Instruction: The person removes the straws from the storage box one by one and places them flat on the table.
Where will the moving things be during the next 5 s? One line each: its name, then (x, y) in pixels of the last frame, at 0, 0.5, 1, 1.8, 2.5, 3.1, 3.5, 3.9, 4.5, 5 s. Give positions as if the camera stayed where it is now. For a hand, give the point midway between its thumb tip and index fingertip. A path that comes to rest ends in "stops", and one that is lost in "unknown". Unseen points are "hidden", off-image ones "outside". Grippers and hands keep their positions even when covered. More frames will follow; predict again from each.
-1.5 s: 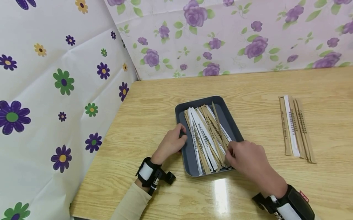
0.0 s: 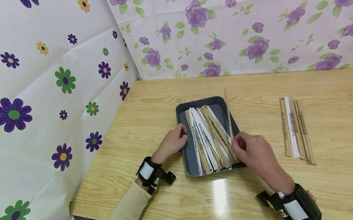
brown paper-wrapped straw: (229, 119) (235, 116) (239, 118) (249, 120) (257, 121) (274, 120) (278, 122) (280, 123) stops
right hand: (231, 143) (235, 140) (239, 140) (248, 138) (256, 138) (270, 138) (275, 140) (277, 143) (262, 134) (240, 138)

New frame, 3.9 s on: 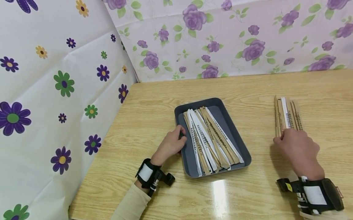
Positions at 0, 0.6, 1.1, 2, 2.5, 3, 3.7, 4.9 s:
brown paper-wrapped straw: hidden hidden hidden (214, 136) (215, 131) (221, 113) (242, 101) (260, 107)
right hand: (275, 143) (260, 134) (238, 139) (221, 158) (224, 155) (230, 143) (247, 132) (259, 132)

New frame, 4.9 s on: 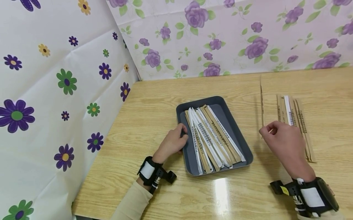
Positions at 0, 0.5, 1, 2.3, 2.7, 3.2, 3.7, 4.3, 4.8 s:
brown paper-wrapped straw: (262, 106) (264, 110) (269, 120) (276, 121) stops
white paper-wrapped straw: hidden hidden hidden hidden (206, 138) (206, 138) (205, 136) (205, 128) (214, 120)
right hand: (262, 130) (263, 133) (265, 139) (274, 143) (246, 133) (218, 156) (216, 164) (215, 155) (222, 149)

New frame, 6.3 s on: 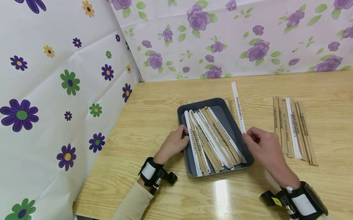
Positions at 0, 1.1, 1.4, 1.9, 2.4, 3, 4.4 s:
white paper-wrapped straw: (239, 109) (254, 113) (268, 121) (274, 123) stops
right hand: (241, 137) (252, 137) (262, 141) (268, 146) (270, 148) (252, 133) (235, 142)

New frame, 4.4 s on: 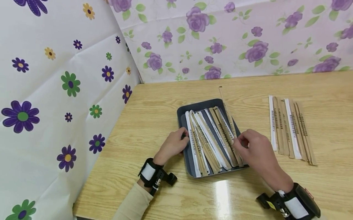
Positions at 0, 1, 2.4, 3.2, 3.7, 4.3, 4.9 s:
brown paper-wrapped straw: (228, 114) (251, 108) (260, 118) (265, 123) stops
brown paper-wrapped straw: hidden hidden hidden hidden (228, 136) (228, 136) (218, 131)
right hand: (234, 142) (251, 134) (259, 139) (263, 144) (267, 144) (235, 143) (231, 156)

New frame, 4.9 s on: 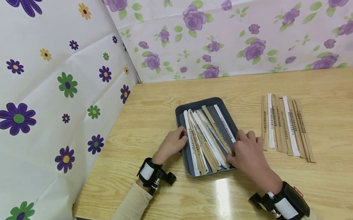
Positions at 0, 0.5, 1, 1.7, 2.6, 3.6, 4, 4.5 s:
brown paper-wrapped straw: (217, 130) (225, 114) (237, 110) (253, 105) (257, 113) (264, 122) stops
right hand: (229, 154) (234, 139) (245, 133) (256, 129) (263, 131) (261, 143) (249, 137) (233, 141)

